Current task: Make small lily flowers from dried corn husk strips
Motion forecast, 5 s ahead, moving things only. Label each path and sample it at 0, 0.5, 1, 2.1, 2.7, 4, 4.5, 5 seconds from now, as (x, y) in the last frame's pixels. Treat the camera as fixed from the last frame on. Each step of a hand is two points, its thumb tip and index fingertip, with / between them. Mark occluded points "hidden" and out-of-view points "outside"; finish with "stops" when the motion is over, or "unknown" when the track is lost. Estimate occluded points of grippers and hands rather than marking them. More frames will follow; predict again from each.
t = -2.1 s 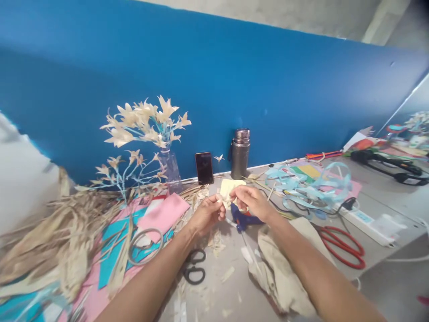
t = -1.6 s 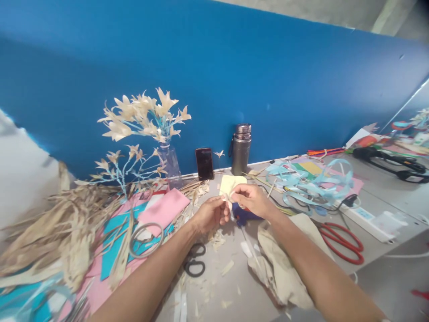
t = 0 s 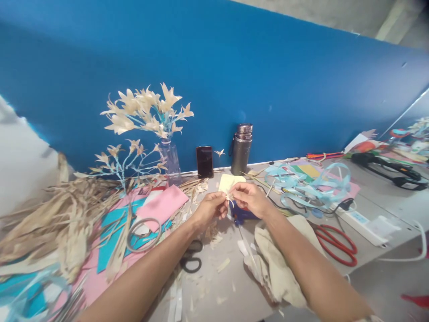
small corn husk lily flower: (229, 198) (219, 189) (220, 191) (213, 160) (179, 160) (179, 211) (145, 227) (155, 207)
left hand: (229, 194)/(227, 205) (220, 190)/(213, 199) (223, 186)/(218, 196) (215, 161)/(211, 166) (178, 162)/(173, 172) (180, 212)/(191, 216) (141, 226)/(144, 236) (154, 208)/(152, 224)
right hand: (231, 193)/(231, 195) (233, 188)/(233, 190) (220, 204)/(220, 212) (220, 170)/(221, 178) (202, 171)/(212, 184) (225, 177)/(224, 186) (262, 266)/(272, 283) (191, 251)/(191, 251)

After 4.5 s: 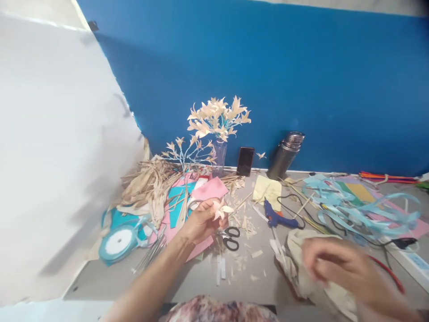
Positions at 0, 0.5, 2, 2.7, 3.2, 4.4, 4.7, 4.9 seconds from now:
small corn husk lily flower: (221, 209) (220, 194) (232, 207) (244, 217) (245, 217) (238, 212) (235, 189) (244, 177)
left hand: (221, 208)/(218, 214) (220, 196)/(217, 206) (234, 206)/(229, 207) (240, 210)/(242, 219) (241, 216)/(243, 218) (234, 210)/(233, 214) (234, 192)/(232, 196) (245, 181)/(242, 183)
right hand: (315, 263)/(315, 277) (242, 233)/(240, 232) (243, 219)/(241, 224) (248, 212)/(248, 215) (248, 210)/(247, 216) (247, 210)/(246, 215) (246, 216)/(243, 220) (247, 218)/(244, 221)

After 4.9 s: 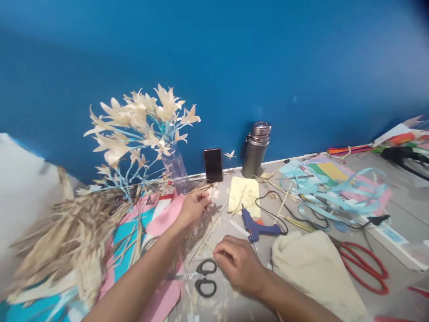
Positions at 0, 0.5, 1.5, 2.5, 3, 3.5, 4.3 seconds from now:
small corn husk lily flower: (212, 194) (214, 205) (218, 232) (208, 256) (166, 245) (168, 261) (181, 280)
folded pink fabric sheet: (168, 216) (168, 216) (168, 216) (168, 216) (168, 216) (172, 219) (161, 211)
left hand: (214, 198)/(210, 202) (227, 179)/(222, 179) (216, 236)/(210, 239) (209, 265)/(204, 268) (170, 250)/(168, 250) (170, 270)/(165, 270) (180, 296)/(180, 290)
right hand: (219, 255)/(215, 262) (216, 257)/(214, 261) (227, 231)/(227, 239) (223, 240)/(223, 243) (306, 163)/(301, 179) (187, 207)/(190, 204) (184, 203)/(188, 198)

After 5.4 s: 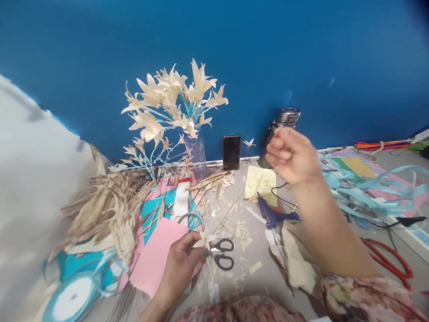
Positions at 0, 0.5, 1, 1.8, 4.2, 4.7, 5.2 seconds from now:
small corn husk lily flower: (205, 241) (212, 228) (217, 223) (212, 218) hidden (198, 219) (208, 223)
left hand: (206, 247)/(205, 247) (213, 234)/(207, 232) (217, 225)/(216, 226) (216, 222)/(209, 223) unknown
right hand: (280, 129)/(277, 135) (241, 185)/(242, 191) (221, 222)/(224, 224) (229, 204)/(228, 208) (215, 225)/(213, 222) (218, 220)/(232, 227) (226, 210)/(224, 211)

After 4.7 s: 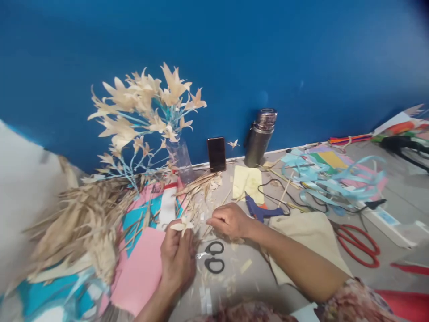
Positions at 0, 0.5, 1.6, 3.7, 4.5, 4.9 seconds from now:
small corn husk lily flower: (184, 225) (195, 228) (122, 239) (109, 252) (188, 210) (206, 202)
left hand: (191, 226)/(187, 231) (196, 231)/(195, 239) (138, 240)/(134, 246) (130, 246)/(134, 250) (200, 210)/(199, 211) (221, 200)/(214, 213)
right hand: (206, 224)/(221, 230) (214, 213)/(213, 214) (221, 260)/(225, 267) unknown

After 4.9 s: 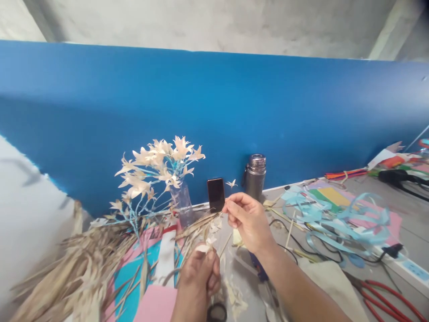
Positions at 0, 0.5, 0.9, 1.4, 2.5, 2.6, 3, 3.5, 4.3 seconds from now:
small corn husk lily flower: (203, 249) (211, 234) (198, 206) (200, 201) (201, 204) stops
left hand: (217, 246)/(212, 262) (221, 236)/(219, 249) (205, 212)/(202, 220) (205, 210)/(205, 212) (208, 212)/(208, 218) (208, 213)/(208, 217) (209, 213)/(208, 217) (210, 214)/(209, 218) (208, 217)/(206, 217)
right hand: (227, 201)/(227, 204) (223, 206)/(226, 210) (243, 201)/(241, 200) (217, 229)/(213, 231) (218, 231)/(214, 233) (219, 231)/(215, 233) (221, 232)/(215, 235) (221, 233)/(217, 238) (219, 230)/(216, 235)

